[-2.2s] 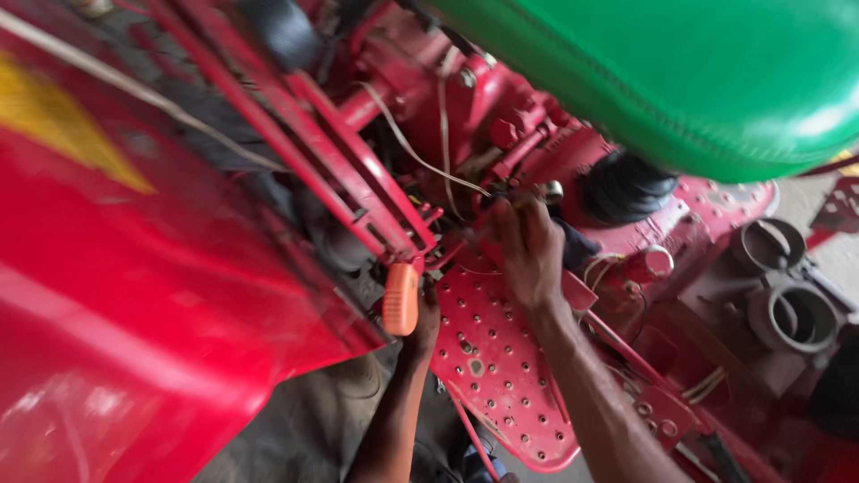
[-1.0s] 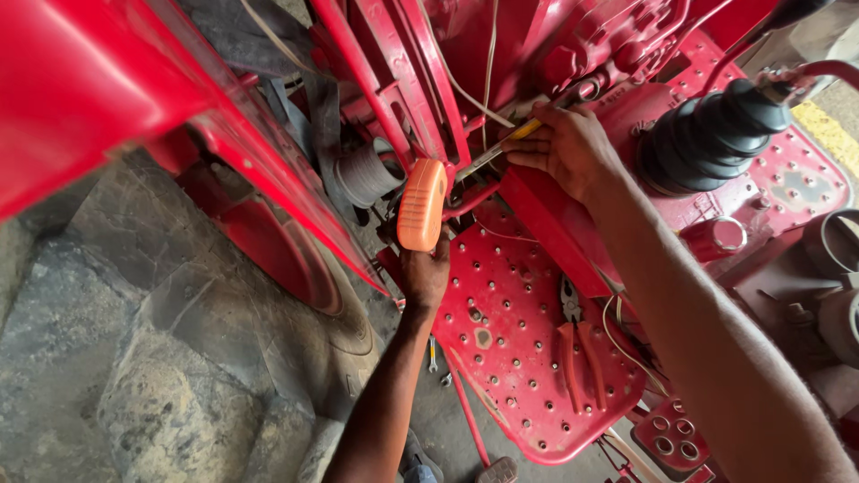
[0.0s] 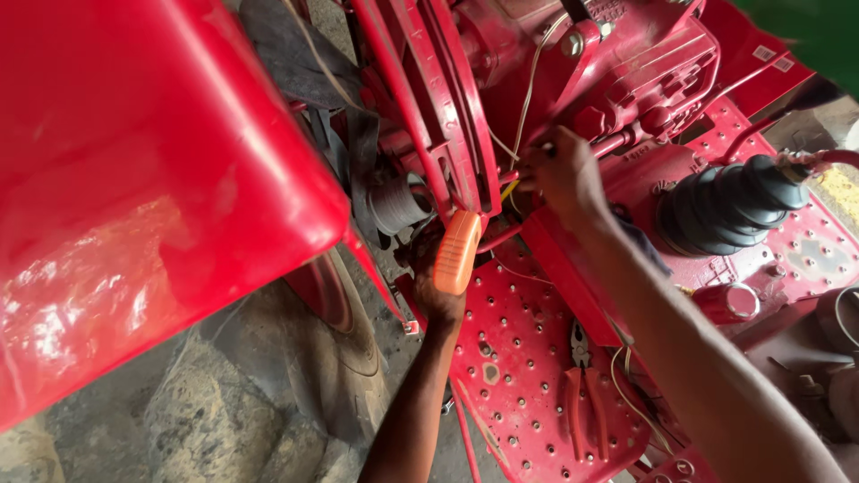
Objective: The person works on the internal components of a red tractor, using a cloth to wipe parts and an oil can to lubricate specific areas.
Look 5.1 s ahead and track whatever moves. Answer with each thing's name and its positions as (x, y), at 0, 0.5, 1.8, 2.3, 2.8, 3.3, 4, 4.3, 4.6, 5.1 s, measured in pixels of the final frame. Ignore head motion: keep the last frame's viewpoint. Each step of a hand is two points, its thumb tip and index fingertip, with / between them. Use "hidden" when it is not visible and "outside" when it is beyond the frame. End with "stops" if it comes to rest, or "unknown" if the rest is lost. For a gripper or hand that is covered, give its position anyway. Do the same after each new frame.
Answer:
L-shaped socket wrench with yellow band: (510, 188) (507, 186) (510, 175) (513, 180) (517, 173) (519, 163) (483, 178) (511, 170) (505, 202) (510, 198)
left hand: (462, 262)/(444, 254) (461, 253)/(445, 239) (461, 263)/(438, 255) (457, 265)/(434, 268) (484, 214)/(469, 204) (476, 223)/(467, 215) (452, 266)/(446, 259) (461, 275)/(449, 256) (464, 251)/(453, 231) (459, 255)/(445, 228)
right hand: (530, 150)/(530, 149) (549, 94)/(536, 117) (544, 95)/(542, 131) (552, 94)/(524, 115) (545, 99)/(512, 119) (551, 105)/(511, 132) (475, 150)/(472, 136) (534, 144)/(532, 134) (524, 169)/(523, 164) (531, 172)/(534, 166)

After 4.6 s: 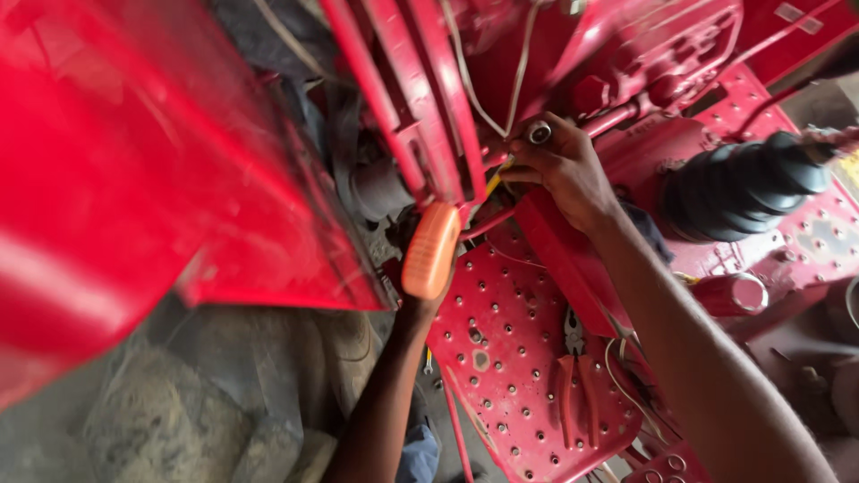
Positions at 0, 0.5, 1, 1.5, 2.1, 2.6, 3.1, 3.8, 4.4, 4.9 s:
L-shaped socket wrench with yellow band: (494, 181) (500, 177) (496, 167) (492, 158) (489, 161) (507, 166) (505, 150) hidden hidden (504, 163)
left hand: (453, 232)/(442, 210) (448, 236)/(432, 208) (451, 234)/(436, 214) (452, 229)/(440, 216) (457, 232)/(440, 204) (454, 232)/(440, 212) (450, 233)/(439, 230) stops
right hand: (516, 145)/(515, 139) (524, 148)/(526, 141) (450, 180)/(450, 162) (478, 144)/(474, 135) (480, 145)/(480, 137) (541, 139)/(555, 110) (541, 139)/(543, 123) (462, 151)/(459, 113) (468, 126)/(454, 120) (519, 121)/(507, 123)

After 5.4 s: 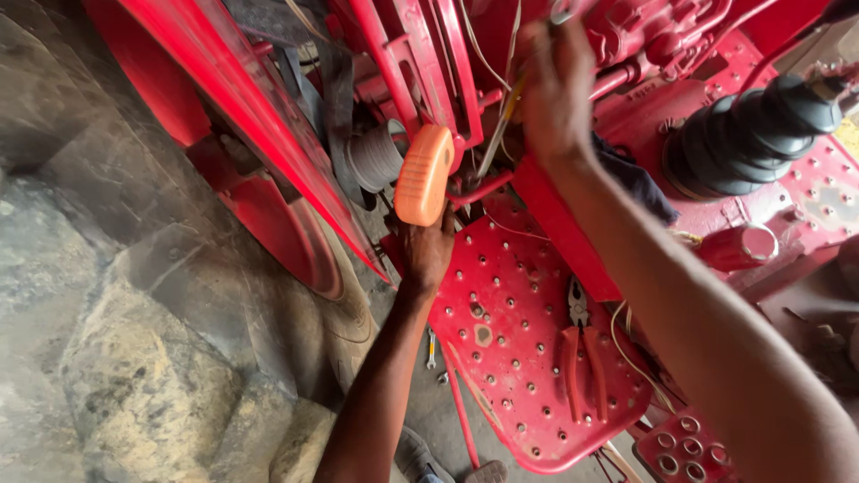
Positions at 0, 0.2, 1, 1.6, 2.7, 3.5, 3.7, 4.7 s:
L-shaped socket wrench with yellow band: (511, 102) (563, 110) (526, 308) (527, 301) stops
left hand: (450, 206)/(441, 200) (447, 205)/(441, 199) (447, 203)/(449, 182) (452, 205)/(441, 181) (436, 206)/(433, 200) (440, 218)/(434, 199) (447, 213)/(437, 213) outside
right hand: (535, 24)/(523, 37) (610, 24)/(595, 48) (501, 254)/(509, 248) (474, 226)/(478, 221) (456, 202)/(456, 197) (426, 188)/(435, 201) (464, 212)/(464, 212) outside

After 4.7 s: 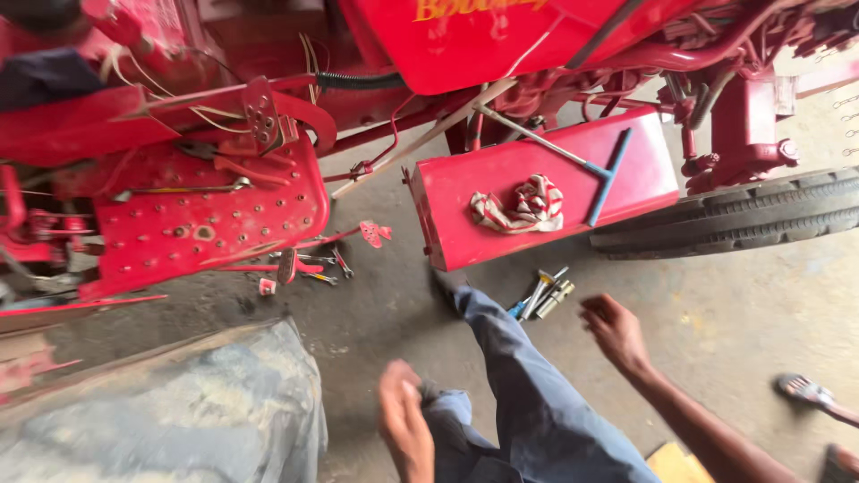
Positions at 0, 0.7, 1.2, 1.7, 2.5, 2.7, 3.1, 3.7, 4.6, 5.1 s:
red and white striped cloth: (519, 209) (451, 305) outside outside outside outside outside outside outside outside
left hand: (402, 385)/(396, 368) (593, 415)/(565, 395) outside outside unknown
right hand: (583, 301)/(579, 294) (435, 351)/(409, 336) outside outside outside outside unknown

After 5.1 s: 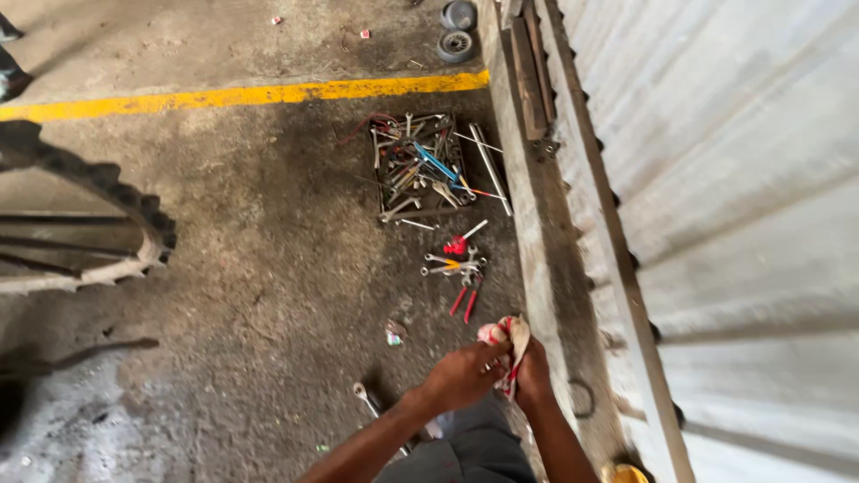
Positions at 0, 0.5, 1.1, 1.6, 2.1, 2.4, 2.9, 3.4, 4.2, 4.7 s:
red and white striped cloth: (507, 347) (441, 167) (391, 142) (374, 138) (409, 150) (398, 159) (455, 199) (551, 401) outside outside
red oil can with long spout: (456, 247) (456, 247) (456, 247) (456, 247) (456, 247) (456, 247) (441, 255) (444, 372) outside outside
long steel bar with yellow mark: hidden hidden hidden (441, 117) (401, 138) (401, 160) (434, 251) (507, 447) outside hidden
left hand: (501, 370)/(507, 350) (419, 190)/(434, 194) (380, 140)/(389, 144) (373, 133)/(378, 139) (401, 144)/(407, 146) (400, 153)/(405, 161) (466, 203)/(464, 209) (573, 427)/(563, 429) outside outside
right hand: (519, 322)/(503, 327) (416, 187)/(417, 185) (438, 143)/(440, 149) (441, 147)/(442, 150) (385, 164)/(382, 170) (451, 225)/(462, 235) (449, 248)/(450, 253) (452, 456)/(454, 456) outside outside

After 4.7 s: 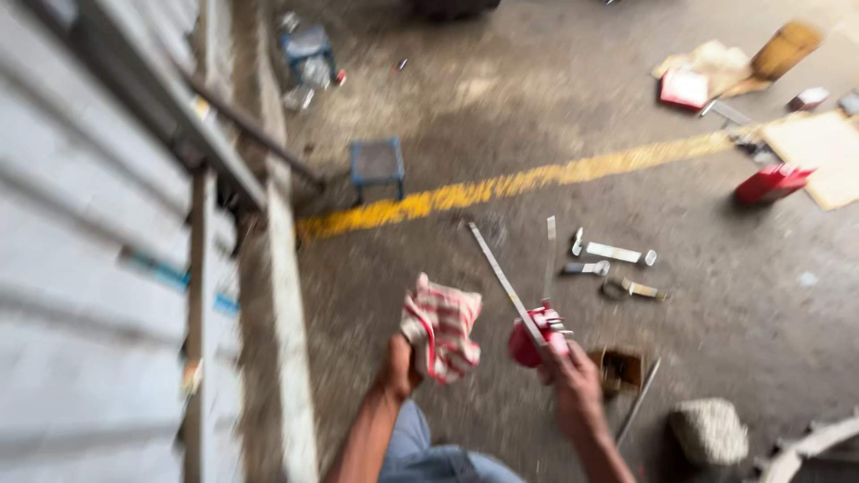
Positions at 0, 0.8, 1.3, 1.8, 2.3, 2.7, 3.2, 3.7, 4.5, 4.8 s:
red and white striped cloth: (440, 329) (514, 15) outside outside outside outside outside outside hidden hidden
red oil can with long spout: (536, 338) (554, 37) outside outside outside outside outside outside outside outside
long steel bar with yellow mark: (509, 287) (502, 26) outside outside outside outside outside stops
left hand: (419, 317)/(436, 307) (507, 1)/(511, 3) outside outside outside outside outside outside outside outside
right hand: (555, 347)/(547, 348) (567, 22)/(558, 33) outside outside outside outside outside outside outside outside

